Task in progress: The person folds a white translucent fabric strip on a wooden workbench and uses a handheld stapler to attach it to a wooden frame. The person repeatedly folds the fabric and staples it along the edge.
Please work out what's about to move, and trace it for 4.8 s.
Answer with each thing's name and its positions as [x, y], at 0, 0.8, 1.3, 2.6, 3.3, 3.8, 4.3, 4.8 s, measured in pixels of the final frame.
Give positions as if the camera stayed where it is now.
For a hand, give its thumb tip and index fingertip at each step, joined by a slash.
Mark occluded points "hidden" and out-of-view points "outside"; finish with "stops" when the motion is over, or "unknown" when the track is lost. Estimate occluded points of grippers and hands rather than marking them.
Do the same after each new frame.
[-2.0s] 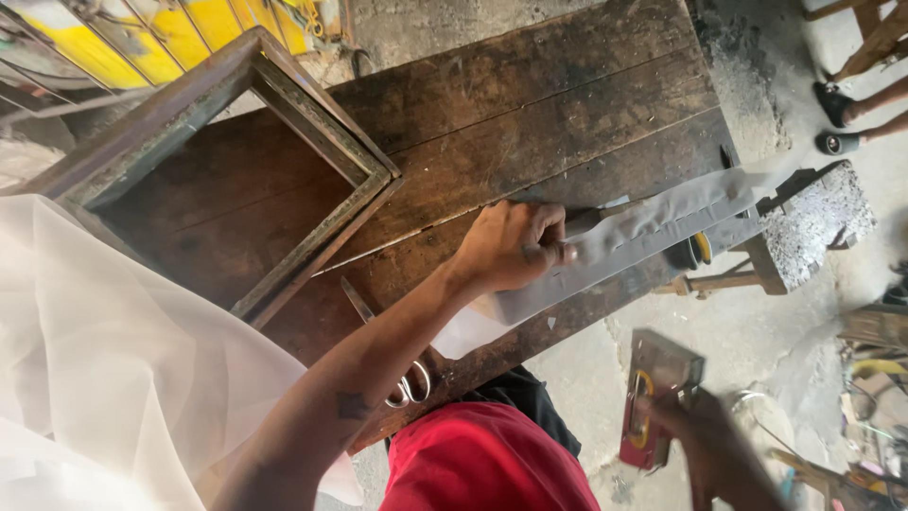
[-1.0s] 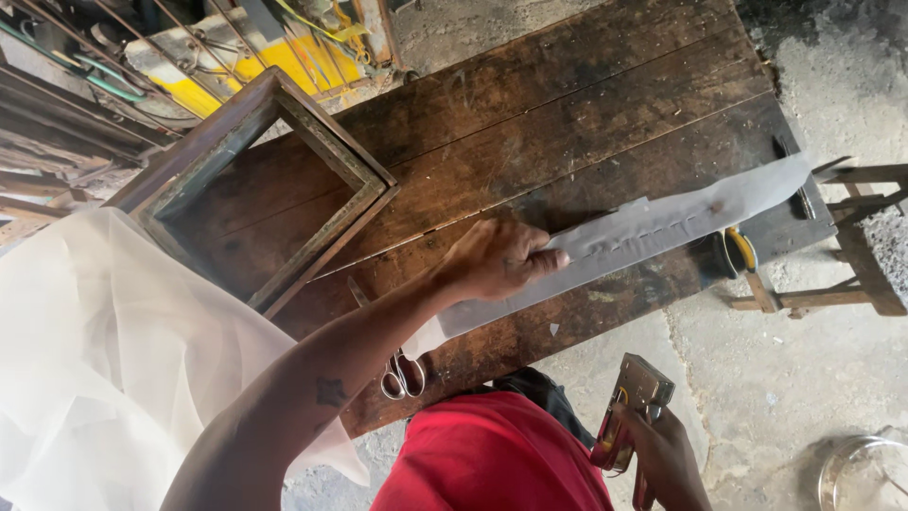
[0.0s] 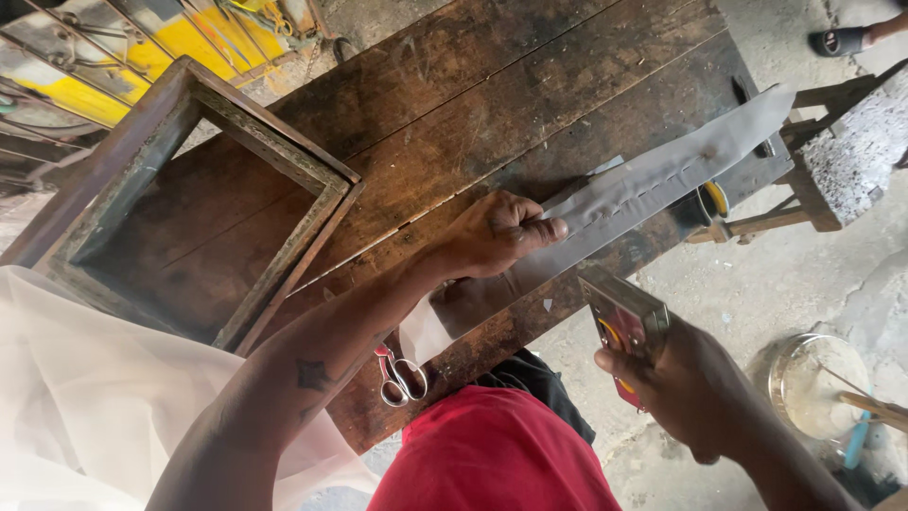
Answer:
metal staple gun with red and yellow trim: [626, 329] [618, 294] [614, 310] [597, 309] [653, 190] [629, 184] [627, 186] [621, 185]
wooden frame covered with white translucent fabric: [603, 221] [613, 224] [613, 224] [611, 230] [583, 220] [558, 219] stops
left hand: [566, 227]/[518, 250] [582, 230]/[555, 251] [587, 228]/[553, 256] [591, 227]/[552, 246] [555, 247]/[524, 219] [514, 277]/[469, 209] [511, 256]/[471, 229] [505, 269]/[479, 219]
right hand: [612, 363]/[629, 357] [603, 322]/[634, 343] [587, 343]/[627, 356] [587, 342]/[622, 371] [591, 241]/[679, 212] [574, 233]/[661, 193] [572, 235]/[660, 192] [569, 233]/[654, 189]

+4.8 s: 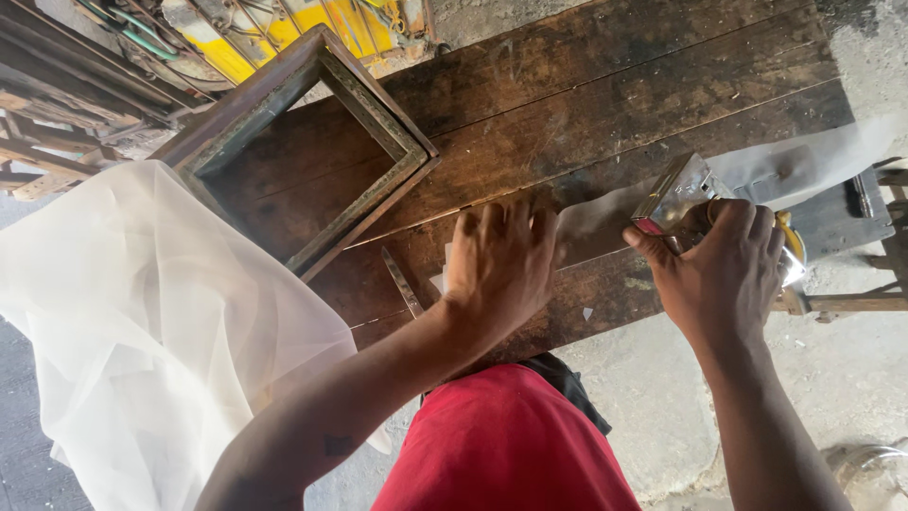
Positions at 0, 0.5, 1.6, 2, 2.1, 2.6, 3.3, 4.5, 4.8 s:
metal staple gun with red and yellow trim: [687, 204] [677, 206] [697, 212] [700, 215] [701, 217] [733, 232] [624, 365] [646, 393] [607, 377]
wooden frame covered with white translucent fabric: [610, 224] [611, 228] [614, 238] [615, 241] [617, 241] [629, 241] [631, 234] [637, 242] [637, 244]
left hand: [552, 261]/[538, 208] [558, 251]/[519, 248] [561, 254]/[530, 269] [562, 260]/[537, 276] [564, 261]/[537, 278] [569, 254]/[546, 274] [587, 261]/[564, 282] [605, 274]/[599, 292] [608, 274]/[603, 289]
right hand: [624, 242]/[721, 216] [617, 243]/[717, 213] [634, 255]/[725, 232] [639, 259]/[731, 240] [640, 262]/[731, 245] [690, 280]/[744, 271] [590, 375]/[619, 398] [612, 411]/[644, 441] [576, 391]/[606, 423]

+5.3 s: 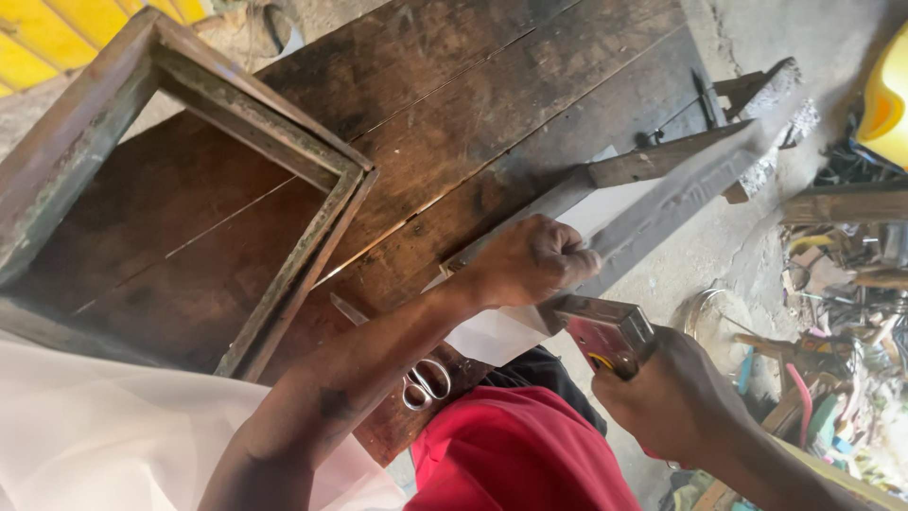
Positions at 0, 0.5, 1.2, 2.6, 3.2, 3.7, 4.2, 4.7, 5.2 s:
metal staple gun with red and yellow trim: [607, 338] [646, 378] [582, 290] [681, 228] [706, 278] stops
wooden frame covered with white translucent fabric: [613, 227] [616, 218] [594, 196] [737, 128] [693, 181] [611, 190] [573, 197] [542, 190] [529, 182]
left hand: [595, 258]/[560, 282] [580, 246]/[539, 267] [512, 290]/[458, 258] [683, 198]/[564, 92] [558, 326]/[503, 232] [490, 319]/[443, 233] [472, 309]/[424, 255] [474, 304]/[421, 254] [593, 307]/[596, 216]
right hand: [598, 368]/[619, 385] [636, 383]/[646, 395] [582, 310]/[592, 301] [715, 220]/[650, 160] [816, 179]/[835, 29] [690, 179]/[676, 141] [644, 177]/[638, 120] [535, 211]/[538, 186] [547, 199]/[545, 179]

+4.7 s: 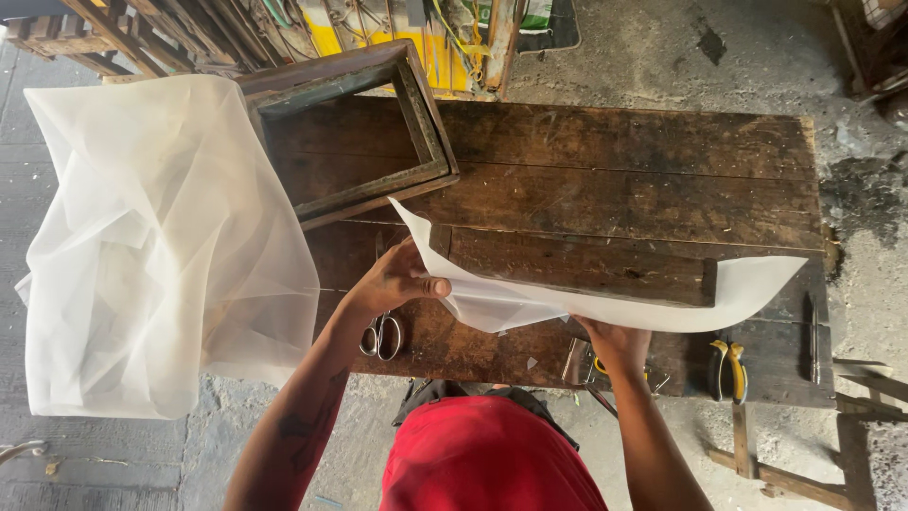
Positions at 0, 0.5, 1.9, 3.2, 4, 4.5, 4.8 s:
left hand: [446, 290]/[449, 250] [498, 312]/[512, 213] [582, 272]/[569, 221] [562, 268]/[564, 253] [569, 276]/[565, 248] [572, 259]/[561, 250] [570, 260]/[554, 249]
right hand: [570, 308]/[591, 298] [587, 306]/[598, 293] [596, 293]/[612, 267] [592, 269]/[608, 266] [595, 262]/[610, 266] [594, 257]/[611, 258] [595, 262]/[617, 264]

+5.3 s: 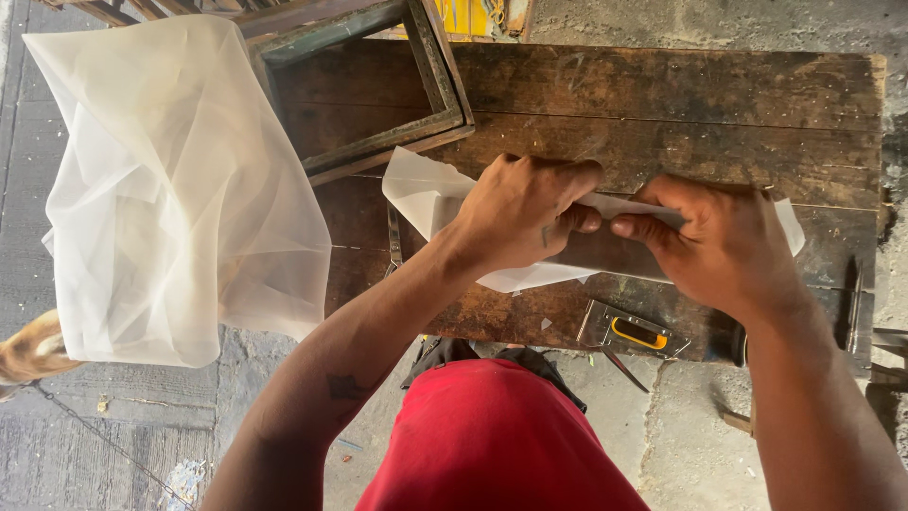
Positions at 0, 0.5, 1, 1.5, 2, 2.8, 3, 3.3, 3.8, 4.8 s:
wooden frame covered with white translucent fabric: [596, 238] [598, 239] [596, 240] [597, 241] [598, 243] [595, 253] [596, 260] [594, 260] [591, 259] [585, 256]
left hand: [596, 215]/[569, 201] [596, 216]/[575, 194] [596, 214]/[579, 193] [597, 214]/[582, 191] [598, 221]/[583, 195] [615, 268]/[591, 251] [612, 267]/[584, 258] [614, 264]/[594, 258] [603, 256]/[570, 254] [586, 248]/[568, 254]
right hand: [620, 223]/[639, 219] [623, 220]/[635, 216] [625, 220]/[631, 213] [625, 222]/[627, 212] [623, 217]/[627, 210] [615, 228]/[617, 228] [611, 235]/[614, 234] [607, 234]/[615, 235] [649, 203]/[672, 177] [595, 276]/[656, 199]

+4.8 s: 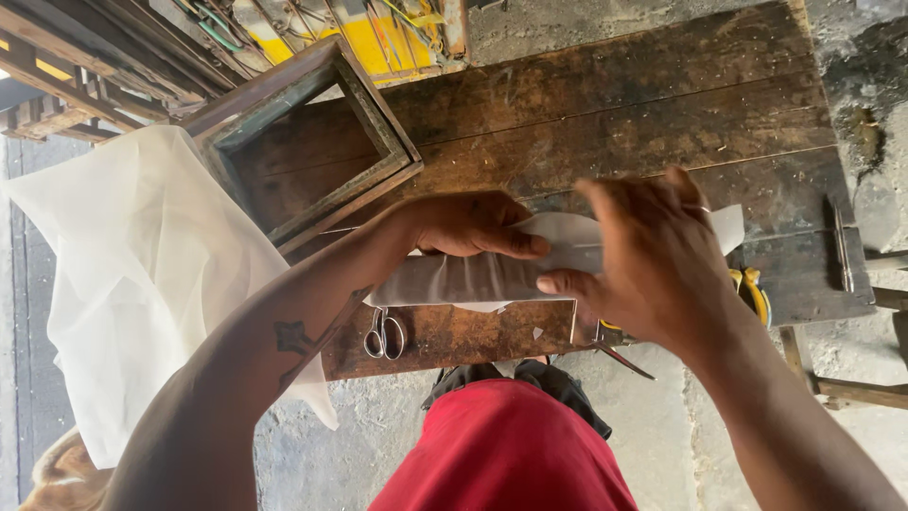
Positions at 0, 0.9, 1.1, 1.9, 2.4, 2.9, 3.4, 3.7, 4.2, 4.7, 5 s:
wooden frame covered with white translucent fabric: [546, 264] [541, 244] [542, 246] [543, 145] [544, 179] [549, 166] [548, 159] [551, 158] [558, 161] [564, 170] [552, 182]
left hand: [540, 257]/[534, 263] [544, 250]/[529, 209] [548, 249]/[529, 210] [531, 90]/[503, 79] [533, 138]/[523, 125] [548, 120]/[525, 114] [554, 116]/[530, 108] [559, 119]/[537, 108] [569, 122]/[549, 106] [568, 119]/[547, 126] [562, 142]/[534, 144]
right hand: [554, 283]/[592, 197] [563, 232]/[589, 222] [572, 226]/[593, 220] [576, 92]/[626, 98] [570, 133]/[605, 144] [526, 278]/[531, 268] [523, 277]/[525, 274] [520, 277]/[527, 276] [520, 280]/[529, 265] [633, 374]/[641, 361] [626, 203]/[648, 151]

